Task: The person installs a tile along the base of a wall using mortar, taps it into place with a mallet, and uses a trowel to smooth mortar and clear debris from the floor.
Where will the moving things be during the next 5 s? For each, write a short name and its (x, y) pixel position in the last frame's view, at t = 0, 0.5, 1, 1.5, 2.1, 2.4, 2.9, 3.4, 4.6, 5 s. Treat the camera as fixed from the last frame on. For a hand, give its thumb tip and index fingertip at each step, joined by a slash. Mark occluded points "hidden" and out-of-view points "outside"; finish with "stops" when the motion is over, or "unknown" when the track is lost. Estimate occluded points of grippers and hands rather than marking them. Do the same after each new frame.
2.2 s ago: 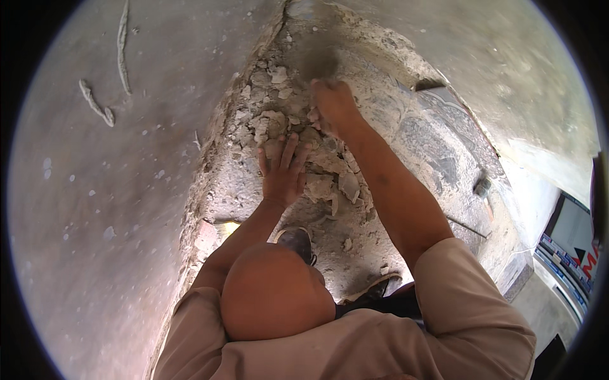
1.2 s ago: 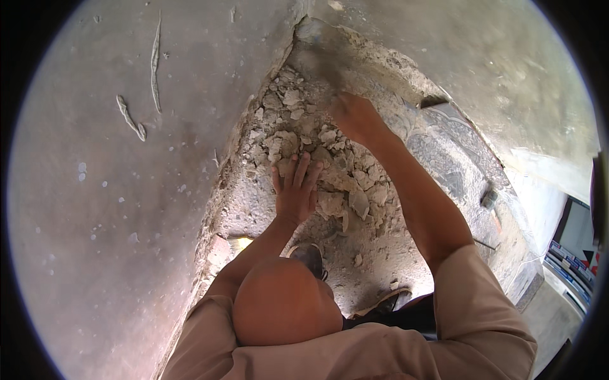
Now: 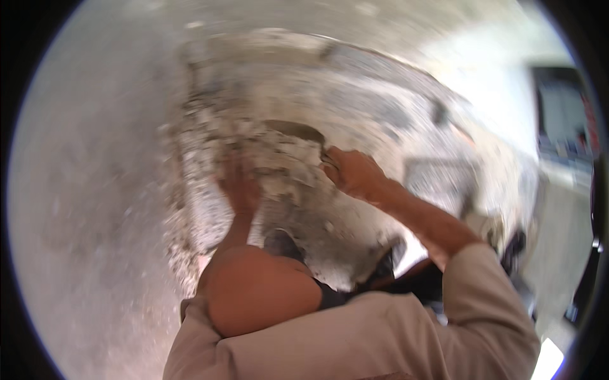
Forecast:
metal trowel with wooden handle: (306, 137) (519, 229) (490, 249) (484, 242) (493, 245) (485, 243) (495, 245) (516, 167) (340, 82) (333, 78)
left hand: (252, 174)/(245, 153) (241, 174)/(233, 153) (203, 174)/(199, 161) (255, 186)/(249, 166) (268, 193)/(263, 171) (268, 195)/(263, 172) (224, 199)/(220, 183) (224, 158)/(208, 142) (228, 163)/(209, 148) (229, 162)/(210, 147)
right hand: (337, 165)/(339, 153) (516, 251)/(518, 248) (495, 258)/(493, 257) (486, 253)/(485, 252) (487, 256)/(486, 256) (484, 250)/(483, 250) (487, 254)/(489, 255) (508, 196)/(514, 187) (330, 101)/(330, 104) (318, 99)/(322, 98)

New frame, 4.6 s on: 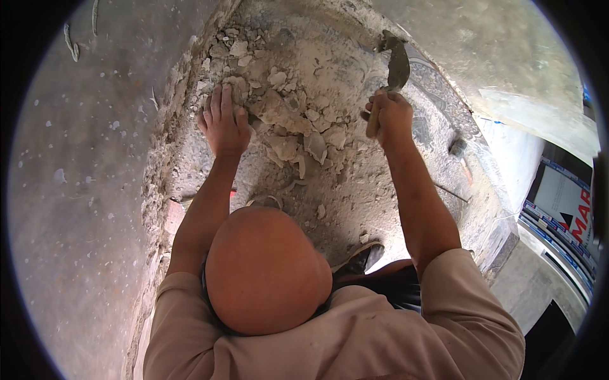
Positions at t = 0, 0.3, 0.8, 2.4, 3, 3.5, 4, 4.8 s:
metal trowel with wooden handle: (395, 78) (388, 70) (385, 70) (446, 282) (456, 284) (447, 274) (444, 270) (489, 243)
left hand: (243, 109)/(228, 85) (245, 108)/(231, 84) (246, 106)/(231, 84) (210, 86)/(198, 68) (198, 90)/(192, 74) (346, 81)/(330, 56) (342, 137)/(336, 116) (248, 84)/(246, 65)
right hand: (377, 91)/(375, 93) (366, 83)/(368, 84) (365, 75)/(365, 77) (450, 289)/(451, 289) (471, 288)/(473, 291) (447, 282)/(447, 282) (444, 279)/(445, 279) (477, 258)/(477, 255)

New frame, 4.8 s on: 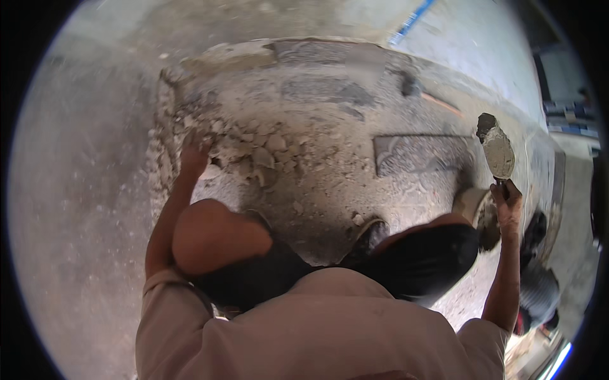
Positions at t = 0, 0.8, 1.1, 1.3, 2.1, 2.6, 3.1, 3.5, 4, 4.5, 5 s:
metal trowel with wooden handle: (499, 161) (291, 71) (293, 71) (289, 75) (269, 71) (286, 72) (271, 70) (456, 104) (504, 239) (494, 218) (494, 215)
right hand: (493, 186)/(494, 183) (294, 89)/(298, 94) (289, 83)/(294, 89) (282, 94)/(285, 99) (258, 82)/(258, 85) (272, 97)/(274, 98) (258, 87)/(261, 90) (426, 144)/(434, 142) (504, 257)/(505, 258) (498, 229)/(497, 229) (494, 229)/(494, 230)

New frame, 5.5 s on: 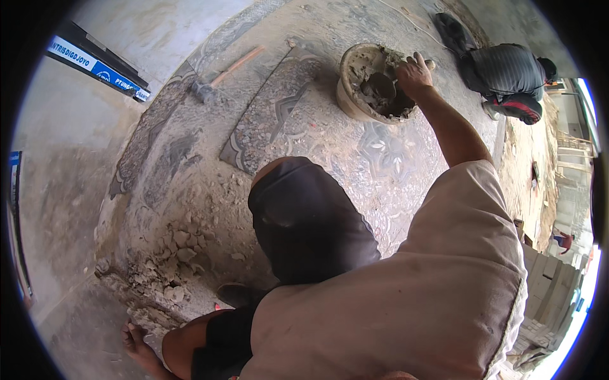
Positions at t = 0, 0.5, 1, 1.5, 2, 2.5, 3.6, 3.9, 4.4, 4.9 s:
metal trowel with wooden handle: (388, 82) (390, 88) (376, 71) (187, 92) (135, 132) (129, 134) (129, 143) (126, 139) (134, 137) (127, 143)
left hand: (130, 324)/(131, 319) (131, 310)/(130, 305) (135, 314)/(126, 301) (233, 314)/(209, 292) (240, 334)/(210, 308) (237, 341)/(208, 315) (225, 343)/(211, 320) (220, 343)/(208, 320) (216, 347)/(204, 323) (219, 339)/(199, 321)
right hand: (401, 77)/(403, 77) (402, 93)/(402, 87) (383, 85)/(386, 80) (213, 105)/(213, 92) (149, 134)/(151, 124) (141, 133)/(142, 122) (146, 144)/(148, 133) (144, 143)/(146, 133) (151, 138)/(152, 127) (140, 146)/(141, 133)

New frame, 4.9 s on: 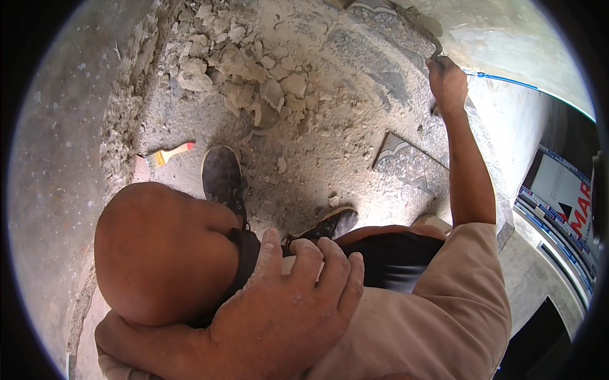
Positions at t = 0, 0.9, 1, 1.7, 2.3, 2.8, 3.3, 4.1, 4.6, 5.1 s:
metal trowel with wooden handle: (431, 42) (428, 49) (428, 50) (428, 47) (425, 49) (432, 58) (446, 57) (471, 64) (441, 44) (425, 41)
left hand: (334, 288)/(353, 250) (329, 299)/(345, 259) (330, 300)/(346, 259) (337, 301)/(352, 260) (339, 310)/(356, 262) (331, 307)/(350, 259) (344, 305)/(361, 257) (348, 297)/(359, 253) (350, 296)/(357, 253) (344, 299)/(356, 260)
right hand: (429, 60)/(436, 61) (423, 70)/(430, 70) (425, 69)/(432, 69) (427, 66)/(433, 64) (420, 67)/(426, 69) (428, 79)/(433, 79) (441, 81)/(447, 80) (464, 88)/(468, 89) (440, 59)/(445, 61) (422, 55)/(428, 54)

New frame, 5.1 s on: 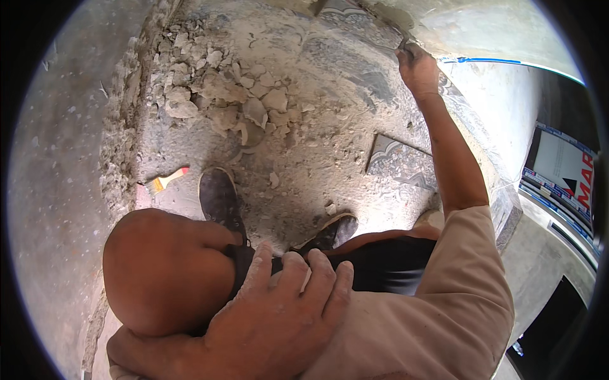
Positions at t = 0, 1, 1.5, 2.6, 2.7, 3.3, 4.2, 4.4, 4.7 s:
metal trowel with wooden handle: (398, 34) (382, 54) (423, 79) (450, 256) (450, 254) (441, 245) (450, 242) stops
left hand: (330, 307)/(338, 267) (318, 326)/(337, 275) (323, 330)/(345, 281) (325, 209)/(322, 206) (323, 208)/(319, 205) (332, 171)/(332, 165) (327, 185)/(327, 179) (325, 187)/(326, 182) (321, 181)/(322, 175)
right hand: (397, 49)/(404, 47) (371, 75)/(377, 80) (415, 95)/(422, 95) (448, 267)/(446, 270) (447, 267)/(447, 269) (442, 255)/(443, 255) (444, 256)/(447, 254) (446, 254)/(447, 257) (452, 251)/(455, 253)

